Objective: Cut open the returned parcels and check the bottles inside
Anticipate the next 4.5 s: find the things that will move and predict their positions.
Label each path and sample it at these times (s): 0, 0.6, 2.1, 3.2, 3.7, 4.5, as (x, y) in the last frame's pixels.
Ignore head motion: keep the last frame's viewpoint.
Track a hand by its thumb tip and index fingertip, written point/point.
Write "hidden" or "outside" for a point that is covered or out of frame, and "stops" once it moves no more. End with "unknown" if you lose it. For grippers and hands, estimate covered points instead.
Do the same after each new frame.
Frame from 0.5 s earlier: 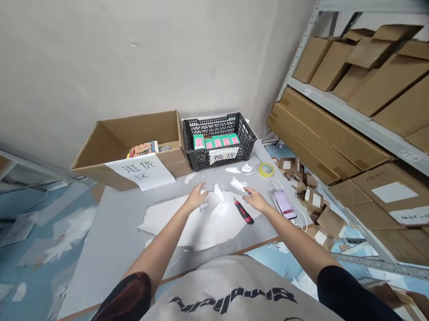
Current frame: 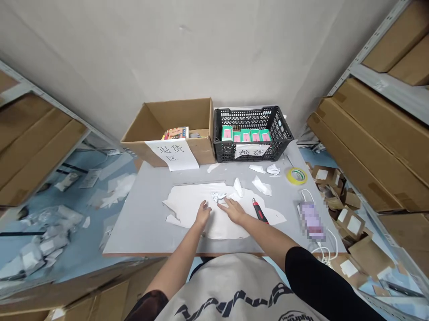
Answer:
bunch of white paper scraps: (221, 197) (263, 168) hidden hidden hidden (266, 170)
medium taped cardboard parcel: hidden hidden outside (77, 299) outside (148, 197)
left hand: (211, 209)/(206, 201) (209, 199)/(205, 191) outside outside outside (107, 226)/(114, 216)
right hand: (229, 210)/(218, 205) (252, 186)/(250, 178) (38, 262)/(46, 252) (65, 301)/(72, 294) outside (125, 226)/(143, 207)

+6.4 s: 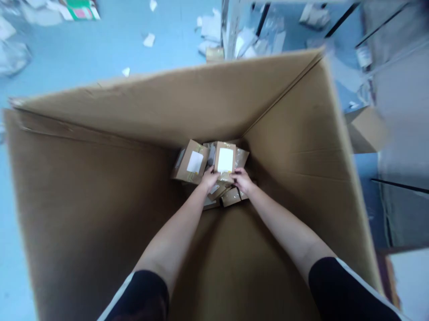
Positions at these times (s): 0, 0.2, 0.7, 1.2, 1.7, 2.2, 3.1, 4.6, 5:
small taped cardboard parcel: (225, 161) (232, 165) outside outside outside outside stops
left hand: (224, 172)/(219, 164) (226, 192)/(219, 173) unknown
right hand: (230, 174)/(235, 170) (240, 188)/(245, 185) unknown

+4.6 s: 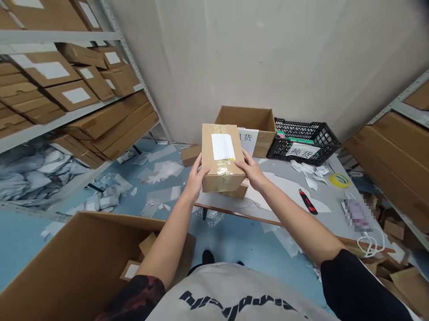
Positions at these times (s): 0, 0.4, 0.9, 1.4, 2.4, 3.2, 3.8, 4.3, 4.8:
medium taped cardboard parcel: (238, 188) (238, 188) (238, 188) (238, 188) (290, 152) (284, 161) (300, 148) (298, 151) (294, 165)
large taped cardboard parcel: (223, 157) (187, 161) (198, 168) (203, 164) (208, 161) stops
left hand: (207, 167)/(203, 153) (173, 166)/(175, 158) (185, 173)/(188, 167) (193, 167)/(193, 162) (269, 172)/(263, 164) (270, 178)/(265, 171) (272, 163)/(267, 158) (273, 163)/(271, 161) (276, 172)/(269, 172)
right hand: (235, 161)/(239, 147) (193, 170)/(200, 159) (206, 179)/(206, 176) (259, 177)/(259, 179) (284, 173)/(282, 170) (288, 179)/(286, 182) (299, 162)/(294, 164) (300, 163)/(293, 166) (291, 177)/(290, 175)

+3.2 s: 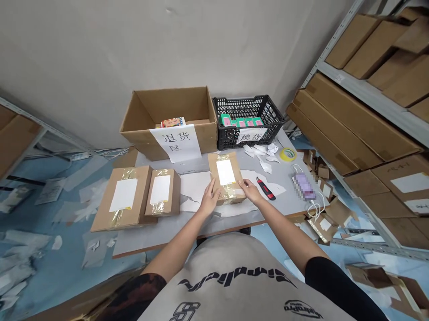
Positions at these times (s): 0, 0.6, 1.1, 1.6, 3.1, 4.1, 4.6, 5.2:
medium taped cardboard parcel: (226, 176) (230, 168) (229, 173) (233, 183) (235, 182) (235, 188) (232, 180) (233, 185)
left hand: (220, 190)/(213, 179) (216, 174)/(210, 165) (217, 174)/(216, 167) (225, 181)/(219, 177) (217, 183)/(214, 177) (211, 187)/(211, 186) (204, 188)/(207, 187) (214, 189)/(211, 183)
right hand: (240, 182)/(240, 183) (247, 163)/(243, 164) (248, 163)/(242, 167) (243, 181)/(242, 174) (251, 174)/(252, 172) (252, 185)/(250, 183) (262, 178)/(260, 183) (253, 188)/(250, 184)

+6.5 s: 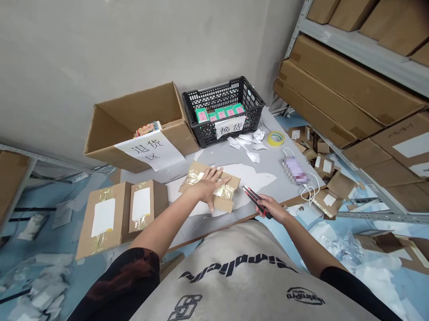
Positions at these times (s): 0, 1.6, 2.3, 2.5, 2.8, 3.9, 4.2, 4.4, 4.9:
red and black utility knife: (257, 202) (209, 181) (205, 182) (207, 182) (213, 184) (227, 187) (227, 187) (224, 186) (221, 186)
left hand: (219, 206)/(229, 179) (201, 197)/(195, 188) (192, 188)/(188, 185) (189, 189)/(186, 182) (191, 191)/(195, 183) (206, 191)/(210, 185) (206, 193)/(210, 187) stops
right hand: (257, 202)/(254, 201) (213, 184)/(206, 177) (208, 183)/(200, 179) (213, 183)/(204, 179) (217, 185)/(209, 181) (234, 188)/(223, 183) (235, 189)/(225, 183) (230, 188)/(221, 182) (228, 191)/(217, 185)

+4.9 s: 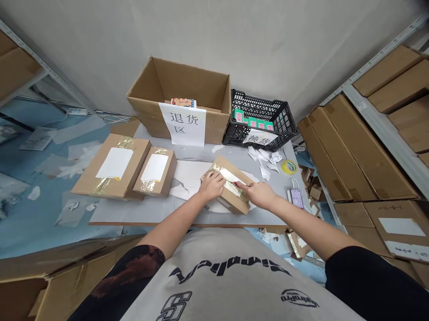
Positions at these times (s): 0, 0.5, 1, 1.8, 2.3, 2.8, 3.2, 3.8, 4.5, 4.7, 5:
red and black utility knife: (240, 185) (246, 189) (257, 193) (255, 193) (258, 192) (267, 195) (269, 198) (265, 199) (265, 201) (264, 205) (260, 209)
left hand: (222, 185)/(226, 185) (223, 186)/(228, 184) (225, 186)/(230, 183) (233, 194)/(236, 187) (240, 188)/(237, 187) (244, 189)/(237, 190) (251, 192)/(241, 194) (248, 192)/(238, 195) (239, 201)/(238, 197) stops
right hand: (247, 193)/(237, 183) (257, 193)/(244, 186) (264, 195)/(254, 189) (260, 195)/(250, 188) (264, 195)/(252, 190) (269, 197)/(257, 191) (270, 199)/(258, 193) (265, 198)/(254, 193) (266, 202)/(255, 195) (265, 204)/(255, 197) (263, 209)/(256, 200)

